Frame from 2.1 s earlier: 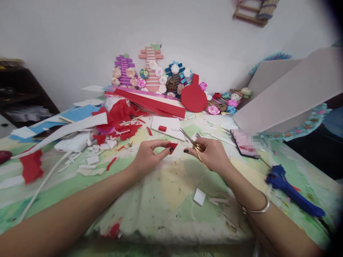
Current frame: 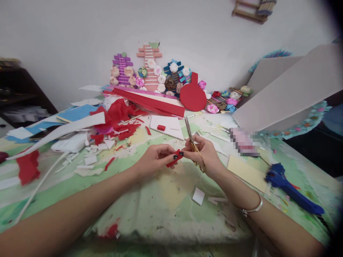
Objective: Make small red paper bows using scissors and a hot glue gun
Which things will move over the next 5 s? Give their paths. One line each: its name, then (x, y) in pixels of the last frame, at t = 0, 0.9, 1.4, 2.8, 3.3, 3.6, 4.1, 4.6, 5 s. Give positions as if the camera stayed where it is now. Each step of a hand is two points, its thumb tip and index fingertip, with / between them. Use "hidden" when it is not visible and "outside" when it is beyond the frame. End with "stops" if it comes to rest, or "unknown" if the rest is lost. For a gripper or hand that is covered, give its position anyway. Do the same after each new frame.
small red paper piece: (175, 158) (171, 149) (170, 149) (171, 150) (170, 149) (170, 149) (171, 148) (172, 154) (178, 157)
gold-handled scissors: (193, 146) (186, 154) (186, 154) (187, 153) (187, 153) (187, 153) (191, 148) (184, 147) (176, 145)
left hand: (181, 156)/(179, 158) (175, 146)/(174, 144) (175, 145)/(174, 144) (174, 145)/(173, 144) (174, 145)/(172, 144) (173, 146)/(173, 145) (173, 146)/(170, 144) (176, 155)/(175, 154) (181, 163)/(180, 157)
right hand: (180, 154)/(187, 146) (175, 161)/(184, 161) (175, 160)/(186, 162) (175, 160)/(186, 158) (175, 159)/(190, 161) (175, 159)/(191, 161) (187, 154)/(190, 152) (179, 158)/(177, 151) (180, 155)/(174, 157)

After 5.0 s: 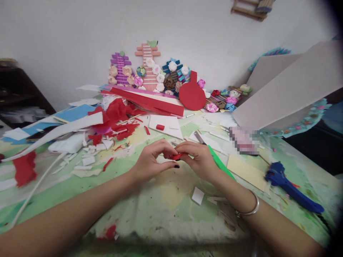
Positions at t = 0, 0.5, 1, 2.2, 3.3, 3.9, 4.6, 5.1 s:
left hand: (180, 163)/(178, 157) (181, 172)/(180, 161) (176, 155)/(170, 151) (174, 154)/(173, 151) (175, 152)/(172, 154) (174, 153)/(172, 156) stops
right hand: (179, 154)/(173, 157) (178, 164)/(175, 169) (177, 158)/(174, 152) (176, 154)/(178, 153) (175, 154)/(175, 153) stops

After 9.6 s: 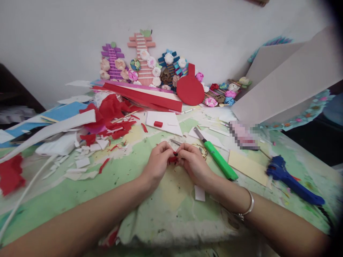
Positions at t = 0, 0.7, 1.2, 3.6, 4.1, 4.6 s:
small red paper piece: (173, 159) (174, 155) (171, 156) (174, 153) (177, 155) (181, 157)
blue hot glue gun: (287, 177) (287, 177) (287, 177) (301, 171) (290, 172) (202, 146)
left hand: (173, 156)/(174, 155) (179, 158)/(174, 155) (174, 156)/(174, 153) (178, 157)/(175, 154) (180, 159)/(176, 156) (183, 160)/(178, 157)
right hand: (178, 157)/(179, 155) (176, 154)/(178, 154) (174, 155)/(176, 153) (300, 180)/(302, 179) (270, 177)/(260, 177) (182, 161)/(186, 154)

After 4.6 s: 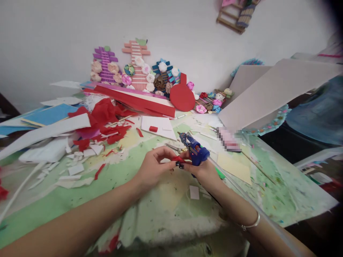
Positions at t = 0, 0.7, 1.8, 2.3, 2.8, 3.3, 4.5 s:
small red paper piece: (178, 160) (184, 165) (182, 162) (180, 159) (168, 152) (166, 154) (167, 155)
blue hot glue gun: (196, 150) (201, 153) (200, 152) (199, 151) (199, 159) (196, 161) hidden
left hand: (180, 163)/(176, 160) (178, 166)/(183, 168) (175, 164)/(177, 164) (174, 161)/(174, 158) (165, 155)/(165, 153) stops
right hand: (179, 164)/(182, 157) (186, 168)/(188, 163) (183, 164)/(186, 161) (185, 160)/(187, 157) (190, 168)/(189, 164) (186, 169)/(182, 160) unknown

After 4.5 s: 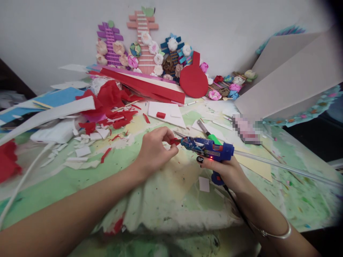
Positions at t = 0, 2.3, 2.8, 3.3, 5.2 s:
small red paper piece: (175, 142) (184, 154) stops
blue hot glue gun: hidden (315, 172) (304, 172) hidden outside
left hand: (172, 145)/(174, 142) (179, 152)/(185, 156) (182, 154)/(185, 153) (183, 154)/(184, 156) (184, 152)/(187, 149)

